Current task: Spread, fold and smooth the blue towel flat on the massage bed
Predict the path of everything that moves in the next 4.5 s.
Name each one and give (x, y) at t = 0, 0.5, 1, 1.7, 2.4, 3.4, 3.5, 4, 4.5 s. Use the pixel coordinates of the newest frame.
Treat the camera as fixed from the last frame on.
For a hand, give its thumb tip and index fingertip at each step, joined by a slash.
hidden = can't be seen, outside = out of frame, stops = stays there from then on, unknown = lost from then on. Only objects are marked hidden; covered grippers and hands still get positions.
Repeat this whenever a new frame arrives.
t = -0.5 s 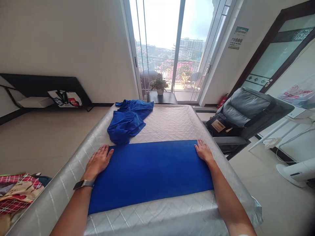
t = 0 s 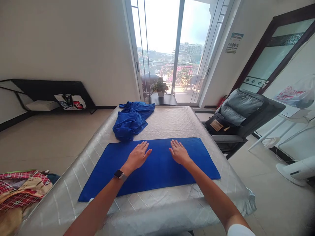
left hand: (150, 151)/(148, 144) (141, 161)/(139, 153) (113, 168)/(111, 160) (123, 181)/(120, 169) (137, 176)/(135, 163) (104, 182)/(105, 170) (96, 187)/(101, 177) (155, 154)/(154, 146) (159, 148)/(157, 142)
right hand: (170, 149)/(171, 142) (176, 153)/(178, 145) (197, 152)/(199, 145) (188, 168)/(191, 158) (179, 164)/(180, 154) (203, 161)/(204, 152) (205, 161)/(205, 153) (163, 149)/(163, 142) (158, 148)/(159, 141)

